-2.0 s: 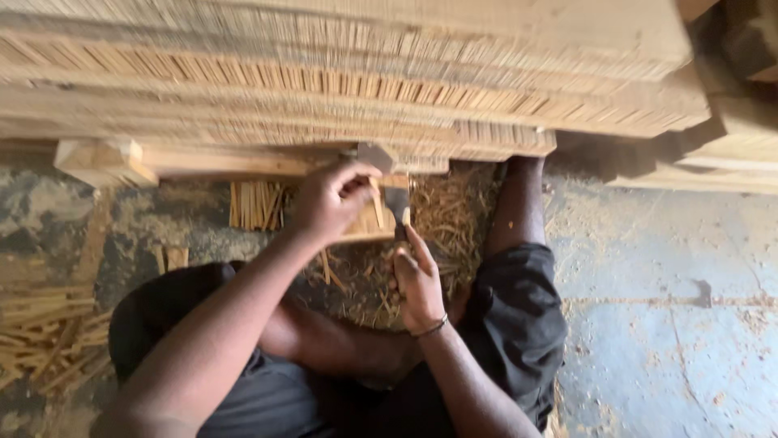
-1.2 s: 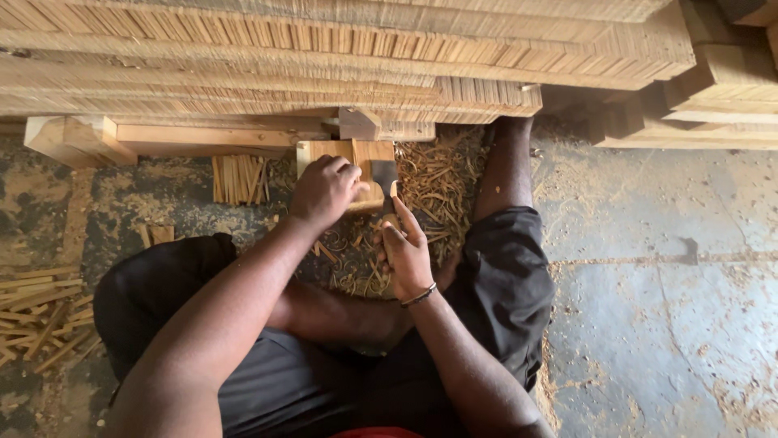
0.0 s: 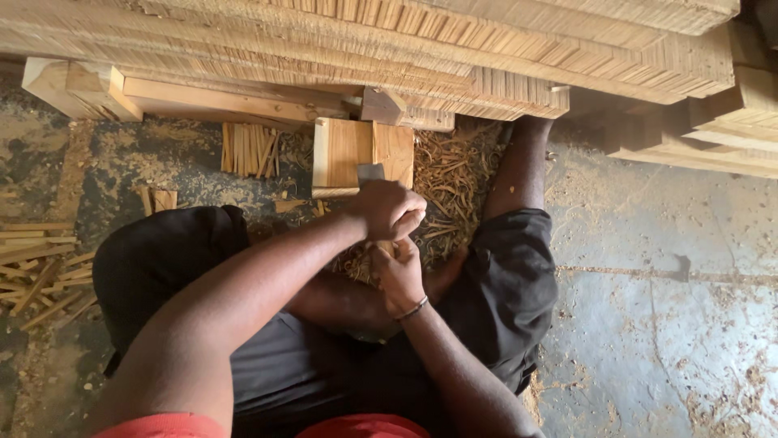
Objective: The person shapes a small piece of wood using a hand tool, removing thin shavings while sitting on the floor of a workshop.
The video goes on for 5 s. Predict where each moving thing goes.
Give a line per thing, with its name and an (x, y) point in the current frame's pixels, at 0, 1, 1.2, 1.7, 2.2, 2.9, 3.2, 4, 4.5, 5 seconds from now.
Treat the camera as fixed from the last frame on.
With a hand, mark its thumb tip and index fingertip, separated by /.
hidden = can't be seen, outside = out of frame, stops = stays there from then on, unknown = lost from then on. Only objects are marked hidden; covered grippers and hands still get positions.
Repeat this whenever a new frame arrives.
wide chisel with wooden handle: (378, 207) (449, 174) (445, 176) (434, 178) (438, 180) (424, 181) (428, 187) (419, 185) (405, 192) (406, 209)
thin wooden stick: (374, 144) (374, 144) (374, 144) (373, 141) (392, 185) (342, 126) (400, 155) (375, 149) (377, 142) (382, 138)
left hand: (418, 218)/(410, 217) (368, 97)/(365, 87) (370, 135)/(357, 109) (378, 167)/(355, 141) (373, 178)/(375, 178) (332, 141)/(332, 126) (389, 154)/(388, 143) (370, 155)/(369, 158) (375, 172)/(370, 159) (394, 167)/(393, 149)
right hand: (372, 244)/(374, 237) (424, 204)/(460, 168) (424, 202)/(457, 167) (417, 204)/(445, 172) (421, 205)/(450, 173) (410, 207)/(433, 174) (413, 210)/(434, 179) (407, 210)/(428, 179) (395, 216)/(410, 185) (397, 239)/(412, 204)

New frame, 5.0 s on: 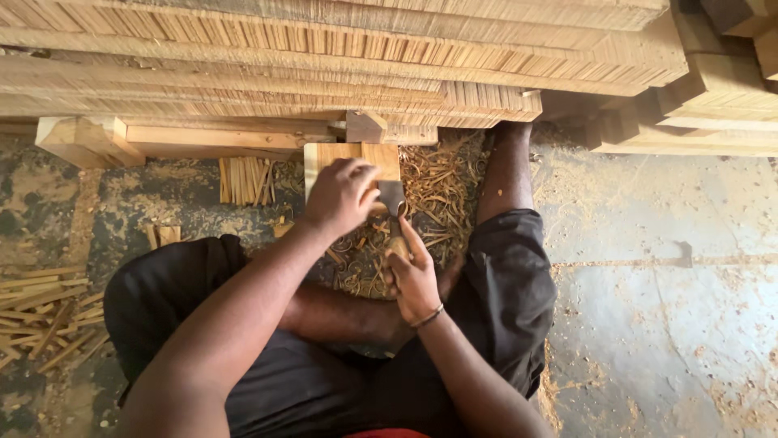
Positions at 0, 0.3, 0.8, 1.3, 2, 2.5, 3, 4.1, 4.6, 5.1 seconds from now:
wide chisel with wooden handle: (395, 225) (382, 233) (376, 220) (373, 180) (435, 185) (431, 187) (396, 207) (374, 231) (371, 211) (372, 173)
thin wooden stick: (362, 158) (362, 158) (362, 158) (374, 178) (390, 203) (367, 150) (363, 162) stops
left hand: (379, 188)/(376, 171) (424, 242)/(413, 243) (420, 224)/(408, 229) (413, 173)/(408, 174) (371, 183)/(374, 183) (353, 165)/(348, 164) (359, 179)/(352, 186) (414, 234)/(403, 239) (410, 213)/(405, 215) (409, 166)/(396, 174)
right hand: (389, 255)/(402, 220) (378, 272)/(382, 266) (375, 260)/(376, 254) (364, 212)/(364, 205) (427, 209)/(442, 178) (422, 219)/(437, 177) (391, 236)/(403, 205) (374, 269)/(373, 264) (371, 251)/(369, 244) (362, 204)/(360, 196)

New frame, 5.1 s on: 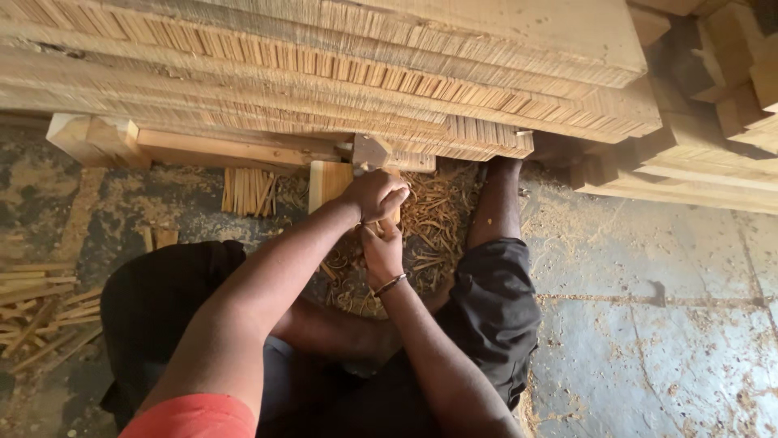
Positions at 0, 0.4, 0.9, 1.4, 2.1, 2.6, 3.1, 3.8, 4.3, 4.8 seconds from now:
wide chisel with wooden handle: (373, 198) (434, 210) (423, 218) (413, 219) (394, 234) (373, 249) (373, 250) (374, 223) (377, 194) (422, 209)
left hand: (409, 194)/(396, 200) (357, 162)/(358, 165) (354, 202)/(344, 203) (367, 202)/(361, 199) (375, 199)/(376, 194) (414, 251)/(399, 256) (416, 250)/(410, 251) (414, 224)/(406, 227) (414, 185)/(413, 181) (359, 183)/(358, 176)
right hand: (363, 227)/(361, 220) (416, 233)/(445, 206) (410, 235)/(433, 212) (400, 240)/(421, 213) (381, 259)/(399, 227) (367, 283)/(368, 276) (368, 286)/(369, 281) (368, 256)/(367, 246) (363, 220)/(364, 213) (407, 226)/(431, 200)

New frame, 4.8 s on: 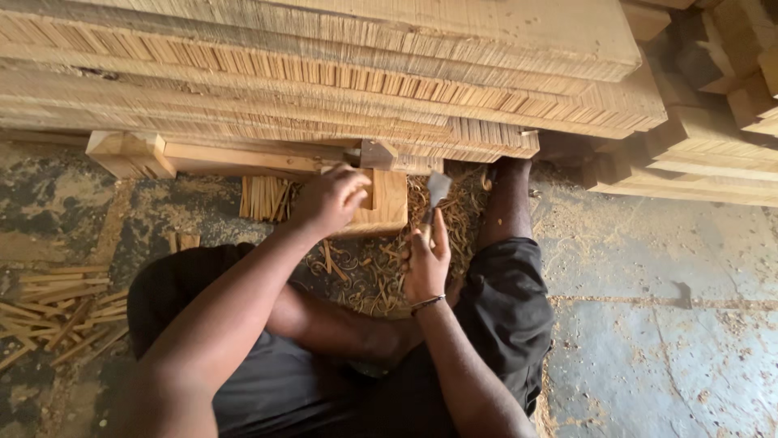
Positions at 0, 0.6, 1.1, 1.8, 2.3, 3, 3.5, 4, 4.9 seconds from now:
wide chisel with wooden handle: (429, 217) (402, 230) (384, 244) (381, 208) (439, 212) (350, 249) (443, 228) (407, 233) (396, 241)
thin wooden stick: (372, 189) (371, 187) (374, 186) (373, 185) (372, 184) (420, 197) (399, 195) (375, 184) (375, 180)
left hand: (365, 192)/(364, 185) (368, 205)/(366, 199) (415, 245)/(411, 248) (409, 193)/(405, 203) (375, 190)/(367, 194) (416, 207)/(427, 181) (389, 171)/(391, 170) (373, 206)/(371, 203) (393, 213)/(392, 204)
right hand: (414, 233)/(438, 207) (390, 256)/(409, 226) (374, 274)/(375, 264) (370, 234)/(370, 222) (425, 233)/(446, 206) (345, 263)/(345, 246) (430, 237)/(442, 223) (397, 249)/(410, 230) (383, 264)/(401, 235)

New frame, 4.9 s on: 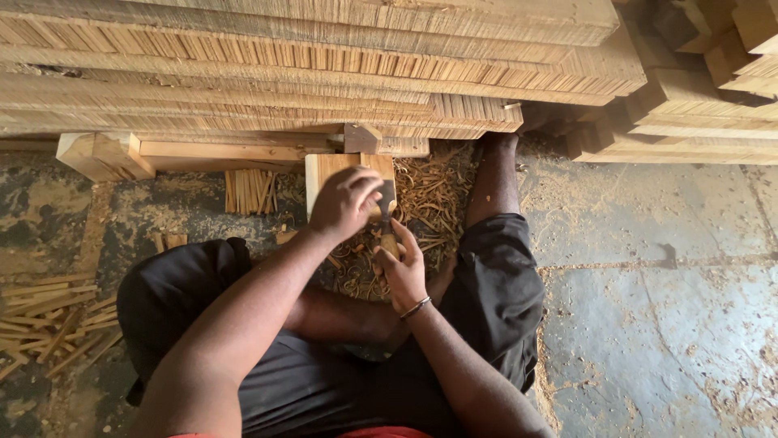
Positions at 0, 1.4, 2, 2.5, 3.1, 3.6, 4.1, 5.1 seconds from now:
wide chisel with wooden handle: (387, 224) (370, 194) (430, 189) (456, 191) (337, 229) (426, 206) (390, 205) (367, 206)
thin wooden stick: (361, 164) hidden (358, 171) (412, 208) (421, 191) (243, 208) hidden hidden
left hand: (381, 197)/(380, 187) (405, 179)/(398, 182) (372, 175)/(353, 159) (403, 209)/(408, 213) (422, 202)/(428, 183) (251, 184)/(248, 177) (242, 148)/(230, 142) (80, 316)/(80, 312)
right hand: (376, 248)/(391, 218) (360, 224)/(361, 215) (409, 215)/(440, 184) (436, 208)/(468, 186) (342, 252)/(340, 236) (417, 218)/(428, 201) (384, 227)/(391, 204) (362, 224)/(364, 201)

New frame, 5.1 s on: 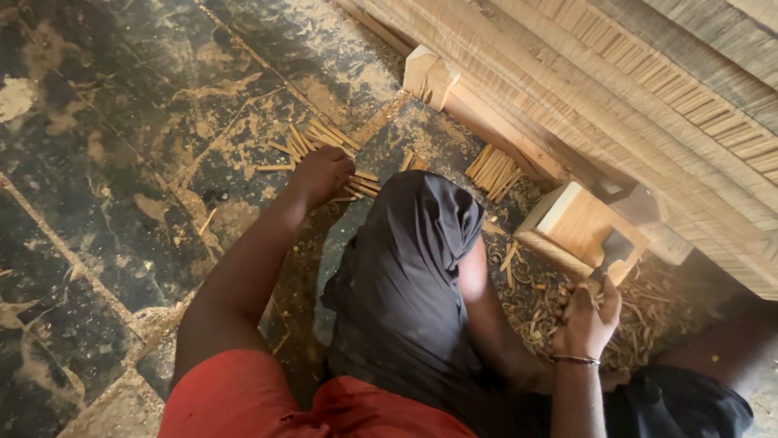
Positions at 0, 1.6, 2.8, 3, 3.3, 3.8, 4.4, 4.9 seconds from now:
wide chisel with wooden handle: (598, 275) (572, 301) (613, 304) (614, 305) (611, 307) (598, 311) (566, 310) (567, 309)
thin wooden stick: hidden hidden (600, 254) (602, 256) (598, 255) (614, 244) (614, 254) (614, 254)
left hand: (347, 174)/(348, 172) (583, 215)/(590, 212) (587, 253)/(600, 250) (569, 244)/(586, 244) (573, 264)/(575, 260) (590, 276)/(608, 255) (606, 350)/(586, 340) (608, 348)/(589, 342)
right hand: (580, 284)/(597, 268) (583, 324)/(579, 301) (598, 320)/(609, 306) (598, 321)/(611, 309) (596, 322)/(609, 309) (572, 330)/(590, 313) (533, 335)/(538, 330) (535, 337)/(543, 325)

